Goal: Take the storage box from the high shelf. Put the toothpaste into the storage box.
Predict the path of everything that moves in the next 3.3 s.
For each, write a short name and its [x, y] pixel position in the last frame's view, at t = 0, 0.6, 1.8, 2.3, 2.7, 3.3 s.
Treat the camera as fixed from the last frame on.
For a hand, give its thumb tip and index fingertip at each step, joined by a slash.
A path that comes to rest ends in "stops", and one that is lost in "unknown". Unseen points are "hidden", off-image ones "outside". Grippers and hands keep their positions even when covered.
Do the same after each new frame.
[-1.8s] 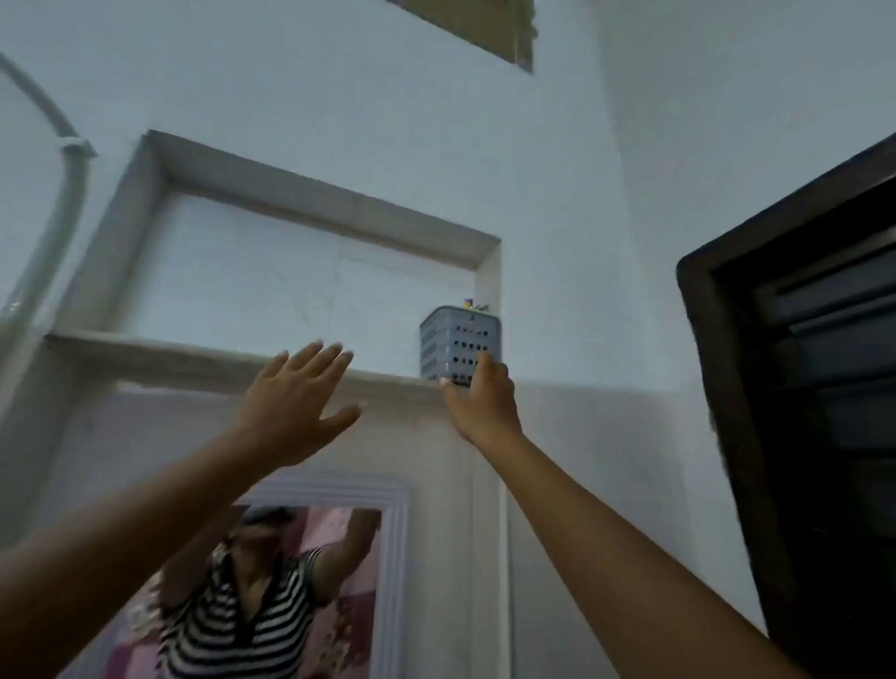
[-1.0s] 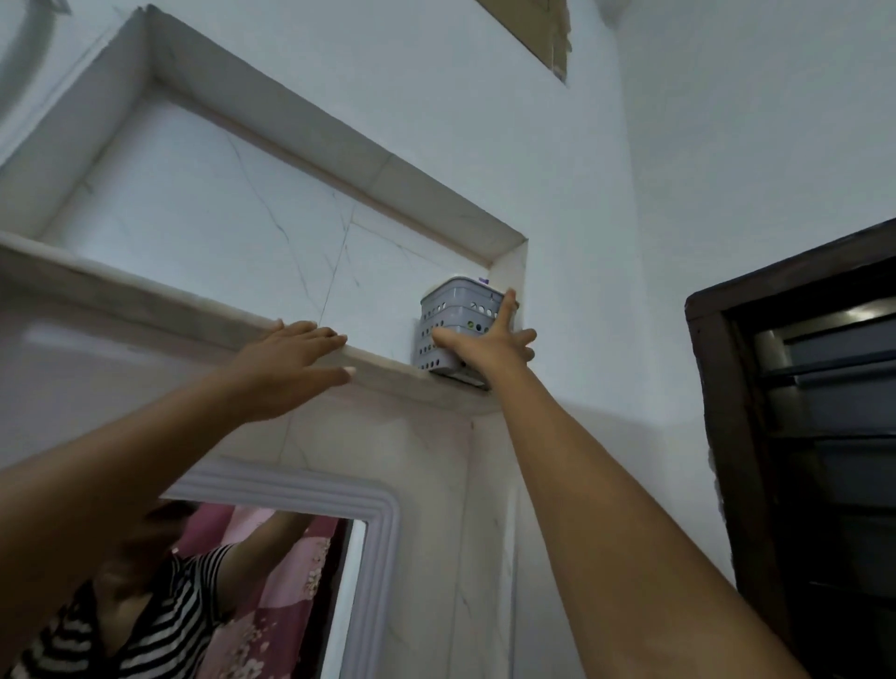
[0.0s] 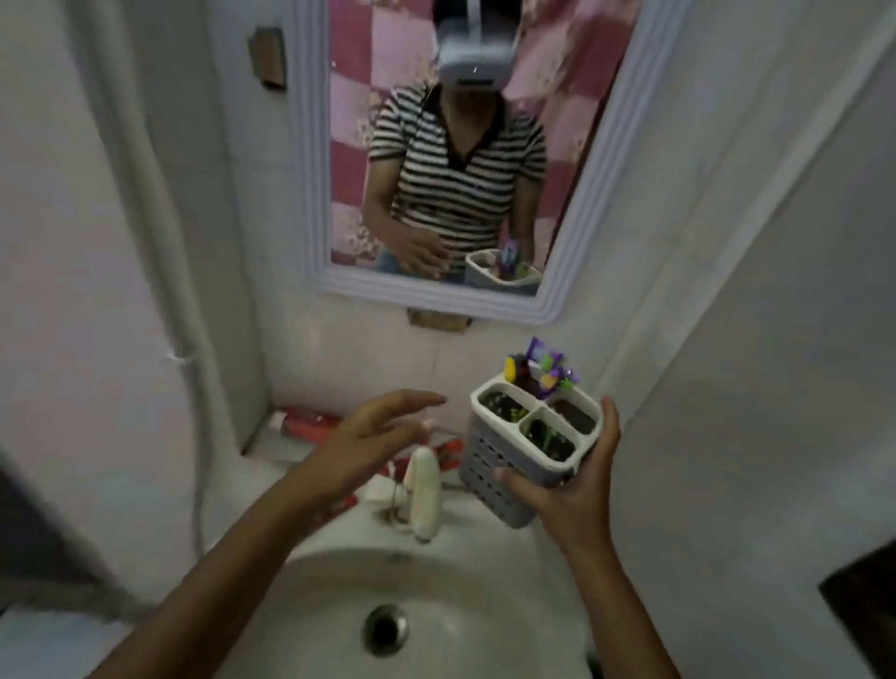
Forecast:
gray perforated storage box: [529, 448] [489, 514] [496, 508] stops
large red toothpaste tube with white cap: [305, 427] [305, 427] [464, 401] [464, 497] stops
wide red toothpaste tube: [441, 456] [441, 456] [441, 456] [441, 456] [438, 455] [457, 388]
left hand: [429, 425]/[446, 401] [311, 487]/[315, 473] [462, 415]/[458, 378] [462, 444]/[468, 426] [431, 462]/[409, 451] [461, 390]/[451, 394]
right hand: [496, 481]/[587, 392] [468, 562]/[531, 480] [474, 553]/[541, 474] [470, 564]/[540, 483] stops

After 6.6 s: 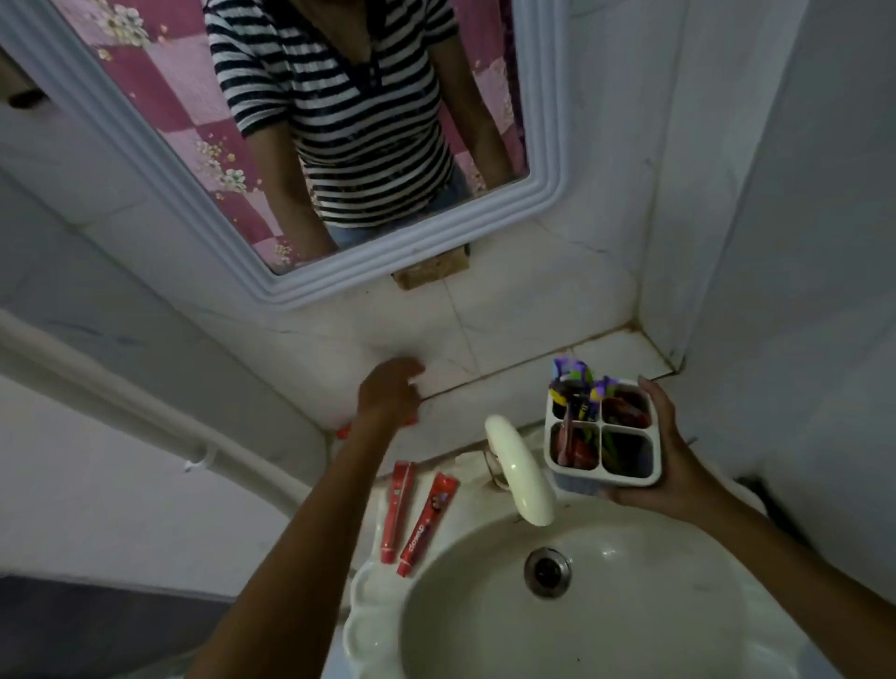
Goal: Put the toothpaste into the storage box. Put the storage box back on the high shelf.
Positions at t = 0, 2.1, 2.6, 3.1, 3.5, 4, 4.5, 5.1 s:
gray perforated storage box: [602, 437] [611, 442] [609, 448] [609, 442] [609, 441] [615, 445] [625, 411] hidden
large red toothpaste tube with white cap: [564, 441] [571, 440] [566, 452] [571, 441] [570, 441] [573, 413] [576, 383] hidden
wide red toothpaste tube: [626, 410] [638, 410] [647, 410] [634, 410] [635, 410] [644, 405] [677, 363] hidden
slim red toothpaste tube: [582, 449] [612, 482] [620, 480] [628, 477] [639, 477] hidden hidden hidden
slim red toothpaste tube: [375, 424] [593, 442] [591, 442] [590, 442] [592, 443] hidden hidden hidden
small red toothpaste tube: [395, 511] [444, 377] [646, 438] [640, 458] [637, 457] [653, 439] [671, 418] hidden
small red toothpaste tube: [427, 524] [427, 524] [431, 526] [434, 528] [467, 367] [637, 428] [639, 392] hidden
left hand: [414, 390]/[418, 366] [449, 377]/[434, 345] [656, 431]/[659, 388] [460, 505]/[443, 494] [475, 359]/[462, 347] [643, 440]/[633, 410] [587, 349]/[575, 368] unknown
right hand: [600, 498]/[629, 386] [619, 492]/[638, 382] [616, 498]/[633, 378] [611, 499]/[641, 383] [615, 501]/[640, 382] [607, 500]/[644, 383] [619, 450]/[668, 335] unknown

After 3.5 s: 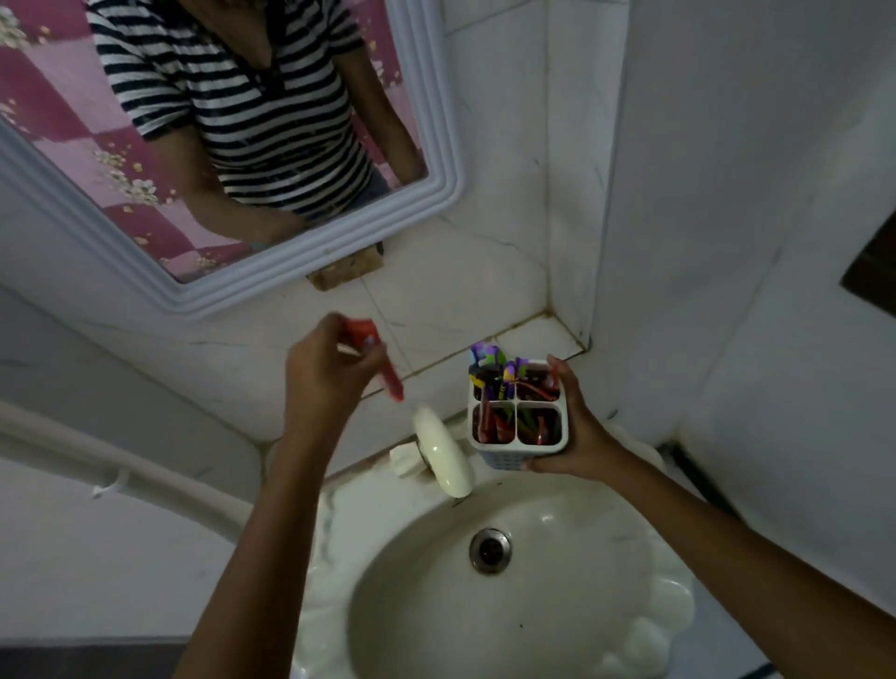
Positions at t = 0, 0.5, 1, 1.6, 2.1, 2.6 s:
gray perforated storage box: [518, 416] [522, 419] [524, 386] hidden hidden hidden
large red toothpaste tube with white cap: [484, 420] [483, 394] [481, 365] hidden hidden hidden
wide red toothpaste tube: [538, 386] [545, 380] [563, 339] hidden hidden hidden
small red toothpaste tube: [542, 427] [551, 409] [562, 388] hidden hidden hidden
small red toothpaste tube: [378, 358] [533, 399] [535, 368] hidden hidden hidden
left hand: [383, 350]/[370, 339] [536, 408]/[527, 383] [477, 330]/[474, 350] unknown
right hand: [528, 470]/[538, 360] [520, 470]/[541, 360] [523, 422]/[553, 315] unknown

